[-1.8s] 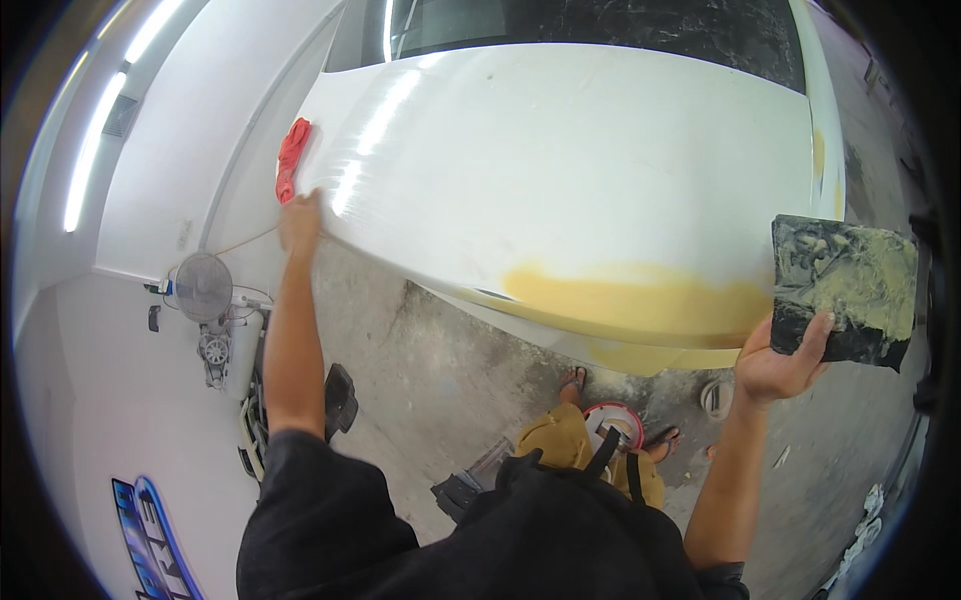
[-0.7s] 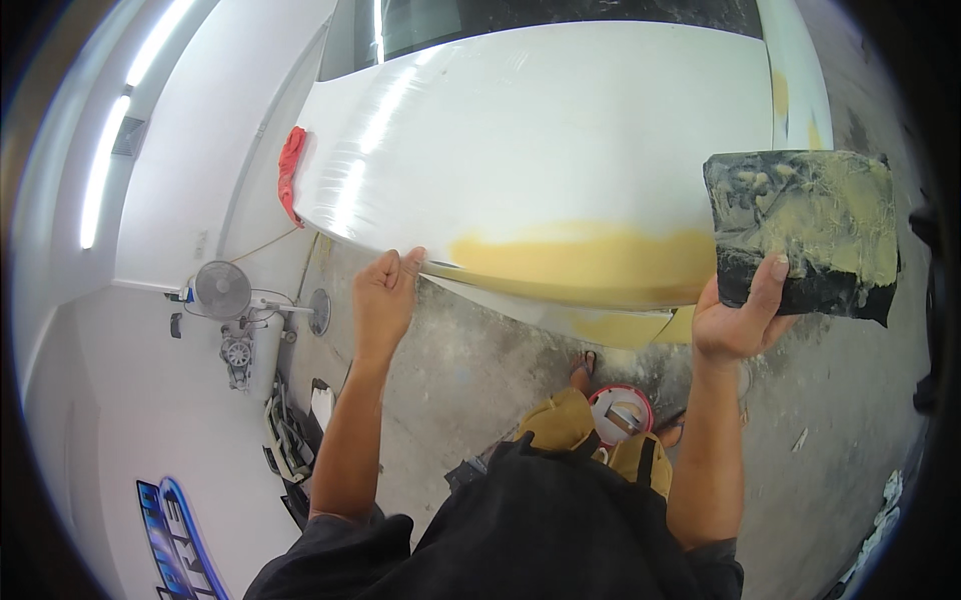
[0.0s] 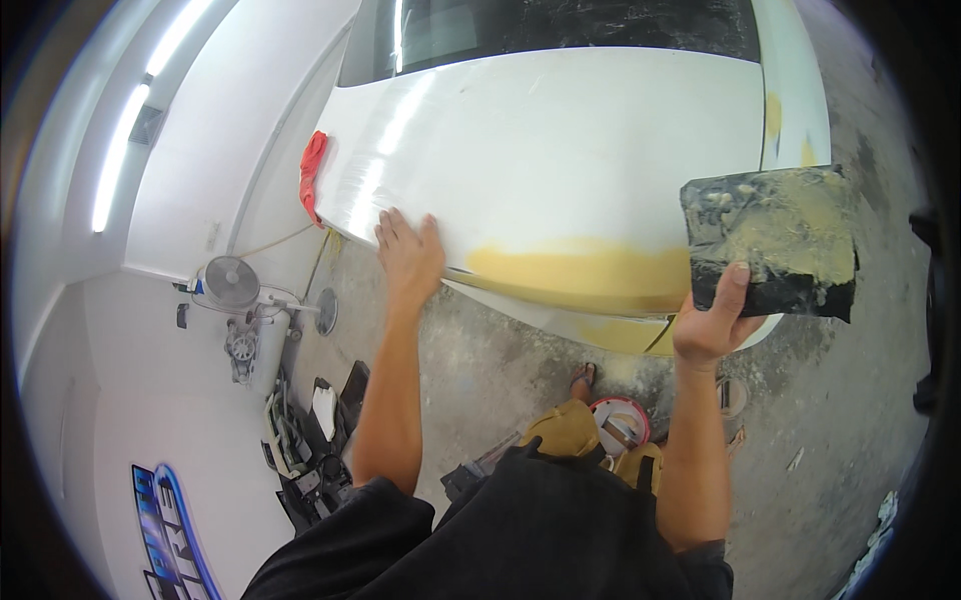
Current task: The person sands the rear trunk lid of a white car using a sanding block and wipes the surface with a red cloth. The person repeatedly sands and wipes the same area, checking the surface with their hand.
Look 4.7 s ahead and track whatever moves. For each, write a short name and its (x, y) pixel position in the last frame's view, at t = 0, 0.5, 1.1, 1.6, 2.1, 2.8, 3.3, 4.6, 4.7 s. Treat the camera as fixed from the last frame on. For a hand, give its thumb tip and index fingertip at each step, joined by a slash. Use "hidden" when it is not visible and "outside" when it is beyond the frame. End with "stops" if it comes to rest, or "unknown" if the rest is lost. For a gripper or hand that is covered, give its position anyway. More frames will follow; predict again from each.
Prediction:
black sandpaper-wrapped sanding block: (770, 243) (773, 255) (779, 253) (791, 296) (790, 315) (756, 291) (761, 283) (747, 301) (751, 292)
left hand: (429, 216)/(390, 209) (512, 280)/(479, 233) (378, 148)/(359, 146) (530, 167)/(504, 183) (403, 93)/(390, 110) (455, 155)/(427, 179) (373, 136)/(361, 156) (449, 89)/(433, 109) (539, 142)/(511, 161)
right hand: (723, 270)/(740, 262) (729, 282)/(752, 270) (737, 289)/(759, 276) (718, 327)/(756, 321) (699, 328)/(748, 335) (699, 319)/(724, 306) (699, 320)/(723, 301) (682, 328)/(702, 305) (696, 319)/(717, 295)

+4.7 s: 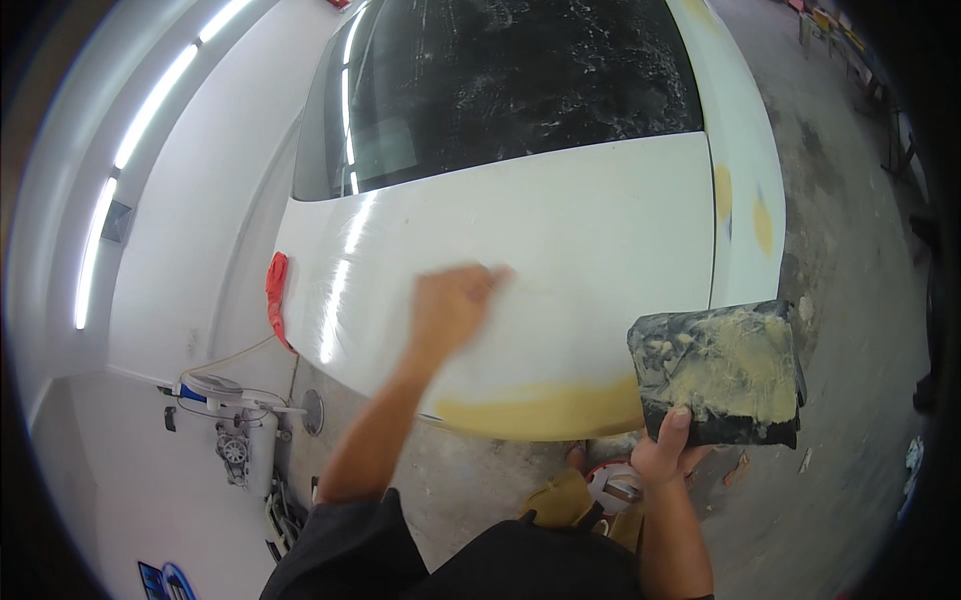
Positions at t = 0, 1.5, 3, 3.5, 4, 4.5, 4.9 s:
red cloth: (276, 295) (276, 295) (359, 248) (328, 265) (309, 293) stops
black sandpaper-wrapped sanding block: (716, 375) (420, 273) (453, 294) (452, 228) (475, 248) (459, 266) (471, 247)
left hand: (489, 269)/(465, 289) (300, 293)/(290, 269) (387, 269)/(399, 246) (333, 283)/(335, 264) (300, 315)/(292, 303) (293, 309)/(283, 300) (301, 312)/(287, 303)
right hand: (665, 414)/(682, 387) (419, 300)/(431, 256) (451, 285)/(460, 261) (444, 252)/(458, 229) (460, 265)/(490, 247) (446, 269)/(476, 250) (456, 269)/(484, 245)

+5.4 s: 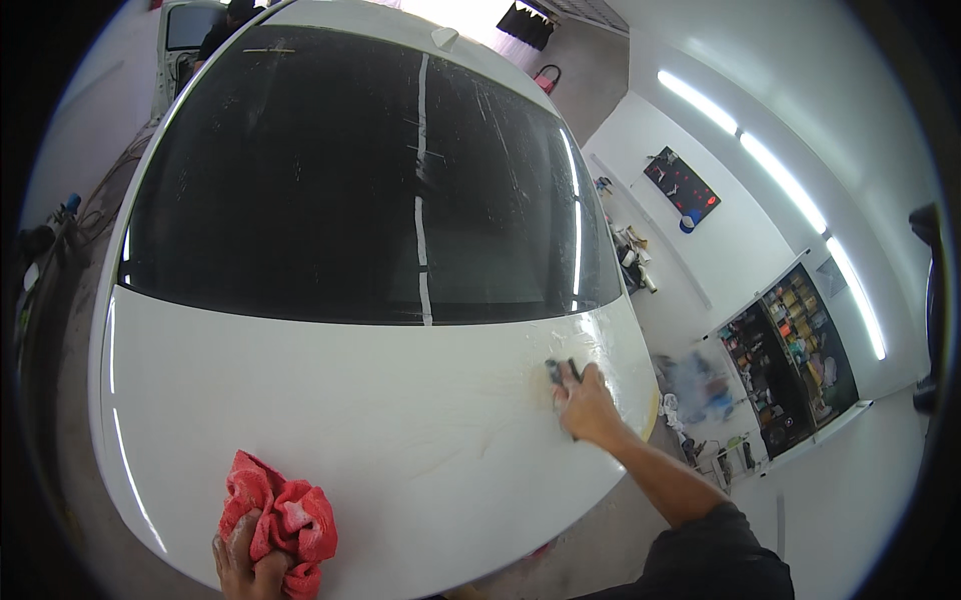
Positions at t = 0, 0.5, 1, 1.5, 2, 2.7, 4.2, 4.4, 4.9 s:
black sandpaper-wrapped sanding block: (565, 375) (525, 387) (594, 334) (509, 354) (586, 352) (506, 383) (501, 421) (565, 333) (499, 404)
left hand: (300, 561)/(282, 556) (292, 558)/(278, 552) (289, 551)/(269, 543) (285, 548)/(265, 536) (287, 546)/(269, 535) (289, 547)/(265, 530) stops
right hand: (567, 377)/(575, 356) (576, 351)/(585, 339) (559, 353)/(567, 335) (530, 353)/(539, 334) (560, 362)/(568, 351) (525, 381)/(527, 358) (517, 428)/(510, 405) (550, 364)/(552, 343) (534, 381)/(540, 359)

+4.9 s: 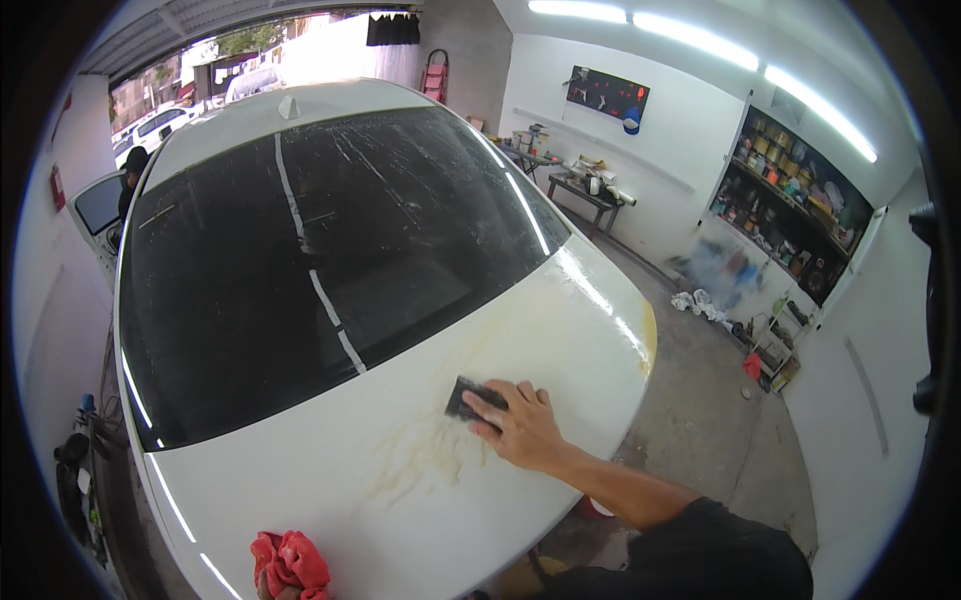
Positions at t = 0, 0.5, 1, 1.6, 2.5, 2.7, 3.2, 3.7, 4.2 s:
black sandpaper-wrapped sanding block: (476, 403) (516, 341) (558, 299) (538, 417) (538, 395) (533, 301) (552, 377) (545, 416) (542, 295)
left hand: (322, 592)/(294, 584) (321, 591)/(292, 583) (325, 591)/(293, 584) (330, 595)/(298, 591) (328, 594)/(297, 593) (331, 596)/(299, 596) (335, 599)/outside stops
right hand: (499, 369)/(497, 345) (514, 353)/(514, 331) (550, 318)/(559, 305) (534, 422)/(522, 392) (552, 386)/(524, 375) (553, 334)/(535, 313) (571, 374)/(540, 365) (554, 389)/(523, 389) (553, 327)/(537, 306)

